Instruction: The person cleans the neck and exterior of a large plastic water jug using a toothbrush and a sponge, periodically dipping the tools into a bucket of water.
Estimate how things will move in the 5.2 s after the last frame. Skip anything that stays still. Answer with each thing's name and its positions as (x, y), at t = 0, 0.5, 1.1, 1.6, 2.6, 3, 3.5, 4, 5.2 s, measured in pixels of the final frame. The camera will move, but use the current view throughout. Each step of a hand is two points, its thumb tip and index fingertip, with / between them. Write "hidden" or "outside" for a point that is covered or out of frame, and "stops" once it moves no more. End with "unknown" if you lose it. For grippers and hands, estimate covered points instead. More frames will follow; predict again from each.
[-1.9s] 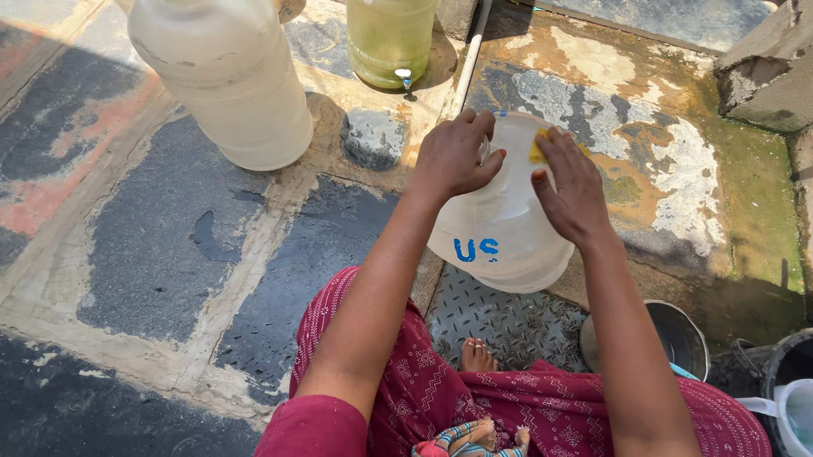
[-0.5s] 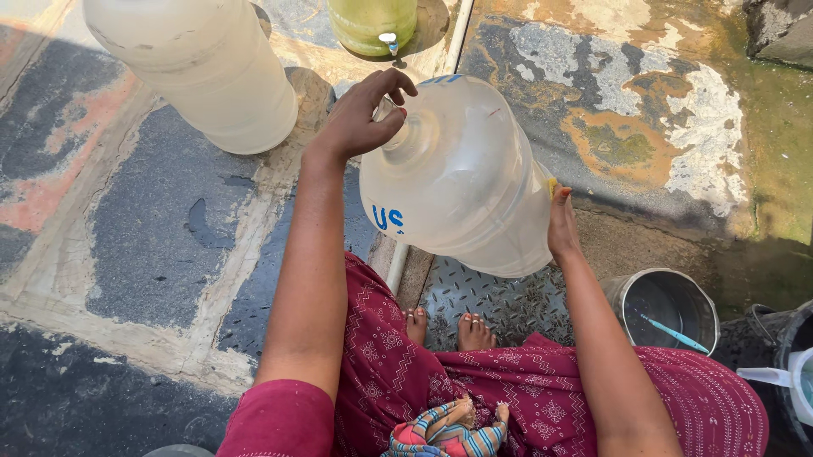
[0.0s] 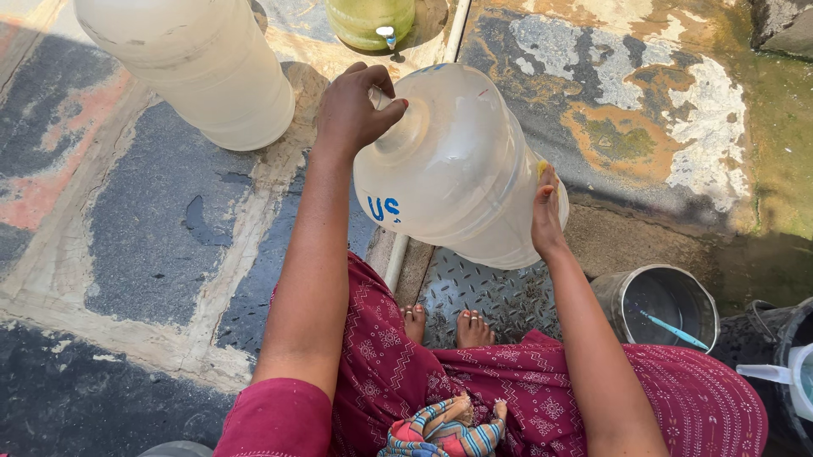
large translucent water jug with blue US lettering: (457, 168) (452, 168) (466, 172) (456, 173) (455, 179) (455, 179) (445, 176) (445, 179) (440, 185)
yellow sponge: (544, 170) (516, 165) (531, 156) (520, 158) (548, 182) (546, 183) (541, 183) (560, 207) (544, 260)
left hand: (403, 105)/(385, 99) (403, 101)/(385, 93) (410, 123)/(390, 107) (406, 122)/(385, 103) (410, 119)/(391, 104) (411, 119)/(390, 103) (408, 120)/(388, 102) (404, 125)/(387, 104) (390, 127)/(371, 106)
right hand: (548, 188)/(551, 164) (522, 211)/(517, 162) (501, 206)/(516, 155) (509, 202)/(519, 155) (540, 197)/(552, 179) (536, 196)/(550, 175) (539, 197)/(550, 176) (595, 208)/(557, 191) (573, 222)/(537, 236)

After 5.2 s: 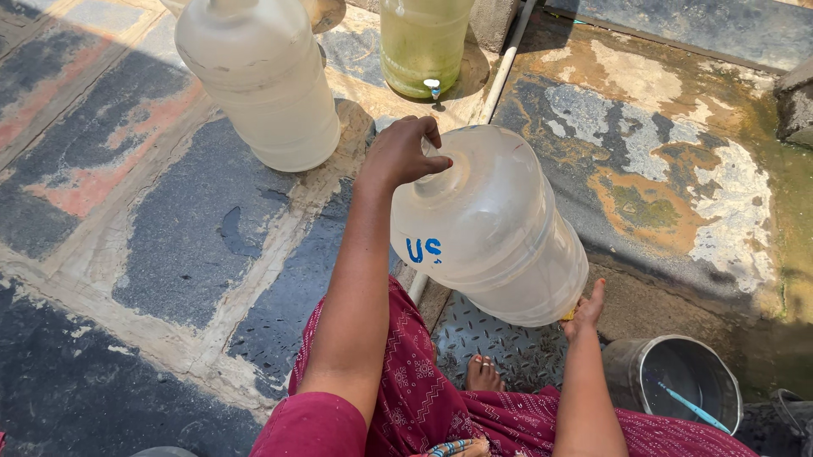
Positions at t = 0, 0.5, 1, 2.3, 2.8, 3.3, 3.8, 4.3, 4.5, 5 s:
large translucent water jug with blue US lettering: (486, 225) (487, 215) (492, 216) (506, 210) (511, 213) (500, 209) (505, 201) (515, 200) (514, 205) (507, 202)
yellow sponge: (570, 312) (587, 236) (576, 240) (486, 256) (480, 224) (580, 228) (568, 216) (575, 214) (574, 203) (548, 316)
left hand: (448, 166)/(432, 146) (442, 159)/(423, 143) (448, 159)/(429, 140) (469, 151)/(453, 134) (480, 153)/(465, 141) (466, 151)/(453, 135) (453, 147)/(438, 133) (461, 144)/(447, 131) (453, 151)/(442, 136) (447, 142)/(432, 130)
right hand: (604, 278)/(565, 287) (587, 233)/(582, 233) (565, 261)/(580, 236) (425, 302)/(456, 244) (425, 266)/(453, 216) (556, 253)/(584, 224) (559, 253)/(566, 214) (581, 256)/(575, 216) (579, 244)/(576, 205) (608, 298)/(563, 283)

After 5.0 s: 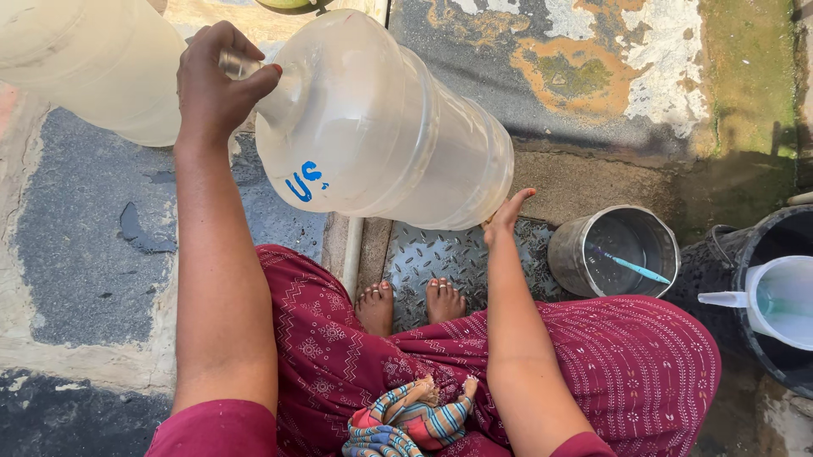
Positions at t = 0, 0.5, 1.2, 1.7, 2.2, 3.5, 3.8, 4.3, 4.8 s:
large translucent water jug with blue US lettering: (379, 124) (376, 114) (377, 128) (371, 125) (368, 127) (360, 138) (375, 141) (364, 142) (367, 122)
yellow sponge: (488, 222) (458, 123) (446, 126) (438, 129) (451, 135) (343, 200) (402, 73) (384, 69) (365, 151)
left hand: (276, 72)/(250, 63) (279, 68)/(251, 58) (275, 68)/(247, 59) (266, 71)/(238, 66) (270, 69)/(243, 63) (293, 74)/(255, 57) (316, 74)/(279, 56) (322, 70)/(284, 54) (303, 62)/(271, 50)
right hand: (538, 188)/(497, 184) (453, 168)/(459, 123) (550, 192)/(491, 183) (442, 169)/(451, 126) (427, 173)/(450, 129) (298, 266)/(343, 194) (405, 100)/(406, 57) (357, 102)/(379, 52) (334, 223)/(340, 160)

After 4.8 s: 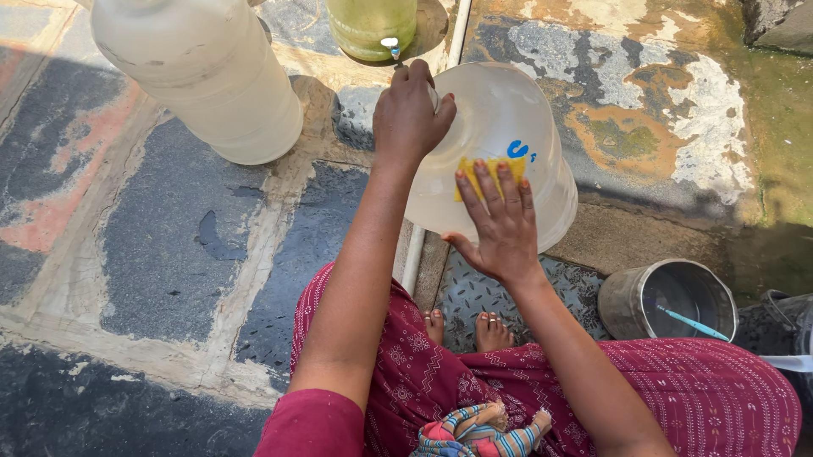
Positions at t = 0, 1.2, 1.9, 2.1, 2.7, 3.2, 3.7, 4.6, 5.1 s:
large translucent water jug with blue US lettering: (492, 152) (482, 161) (485, 152) (484, 153) (474, 153) (467, 161) (478, 156) (468, 163) (480, 153)
yellow sponge: (489, 176) (567, 191) (576, 218) (557, 241) (550, 179) (580, 212) (522, 171) (578, 225) (549, 121)
left hand: (449, 98)/(425, 86) (421, 102)/(401, 89) (418, 102)/(400, 92) (418, 102)/(399, 92) (402, 94)/(374, 87) (385, 110)/(367, 101) (401, 95)/(381, 89) (415, 100)/(386, 83) (431, 99)/(402, 74)
right hand: (447, 236)/(466, 181) (549, 210)/(569, 181) (574, 225)/(573, 210) (594, 244)/(549, 234) (530, 202)/(548, 173) (603, 218)/(577, 205) (498, 226)/(517, 177) (577, 218)/(568, 209) (564, 147)/(549, 118)

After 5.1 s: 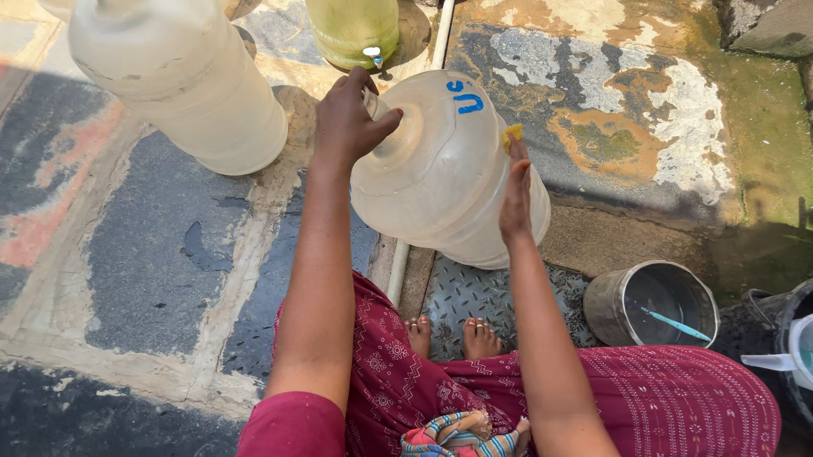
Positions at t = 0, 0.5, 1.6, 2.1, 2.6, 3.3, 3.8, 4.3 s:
large translucent water jug with blue US lettering: (447, 169) (439, 173) (446, 172) (460, 183) (452, 180) (455, 177) (461, 171) (463, 164)
yellow sponge: (513, 137) (463, 176) (410, 193) (378, 184) (506, 183) (541, 195) (541, 210) (522, 191)
left hand: (397, 116)/(368, 92) (389, 118)/(361, 96) (422, 116)/(412, 108) (453, 125)/(439, 116) (438, 121)/(425, 113) (417, 115)/(408, 109) (397, 114)/(394, 109) (387, 106)/(391, 99)
right hand: (527, 163)/(515, 133) (440, 228)/(455, 172) (374, 263)/(400, 191) (349, 247)/(370, 191) (446, 234)/(496, 178) (529, 218)/(545, 192) (512, 235)/(539, 207) (504, 244)/(518, 195)

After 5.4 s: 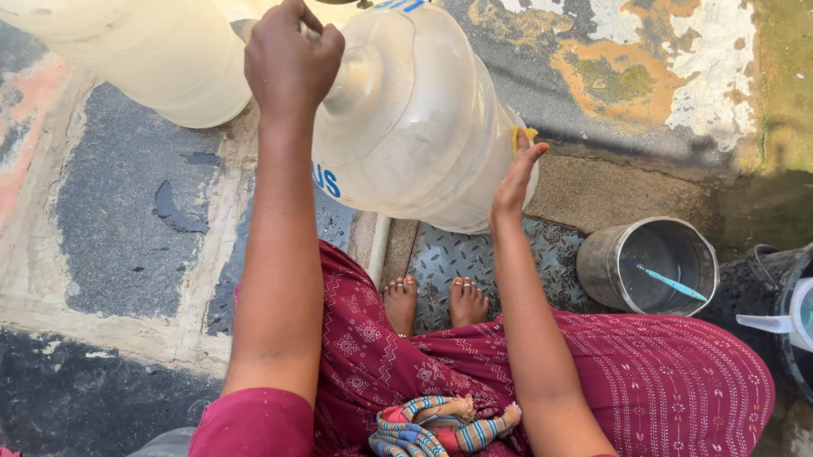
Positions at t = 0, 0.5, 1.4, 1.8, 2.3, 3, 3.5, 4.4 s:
large translucent water jug with blue US lettering: (419, 121) (416, 141) (416, 153) (448, 171) (468, 166) (454, 156) (451, 157) (452, 142)
yellow sponge: (525, 138) (540, 170) (508, 117) (547, 137) (565, 119) (527, 134) (519, 123) (480, 189)
left hand: (329, 29)/(312, 34) (334, 39)/(323, 39) (381, 71)/(359, 42) (434, 87)/(410, 47) (450, 83)/(422, 54) (438, 64)/(423, 44) (442, 75)/(418, 38) (430, 59)/(403, 26)
right hand: (543, 153)/(523, 132) (543, 174)/(541, 159) (507, 123)/(519, 100) (502, 147)/(559, 104) (508, 156)/(569, 92) (480, 204)/(507, 136) (465, 201)/(502, 120) (448, 240)/(451, 198)

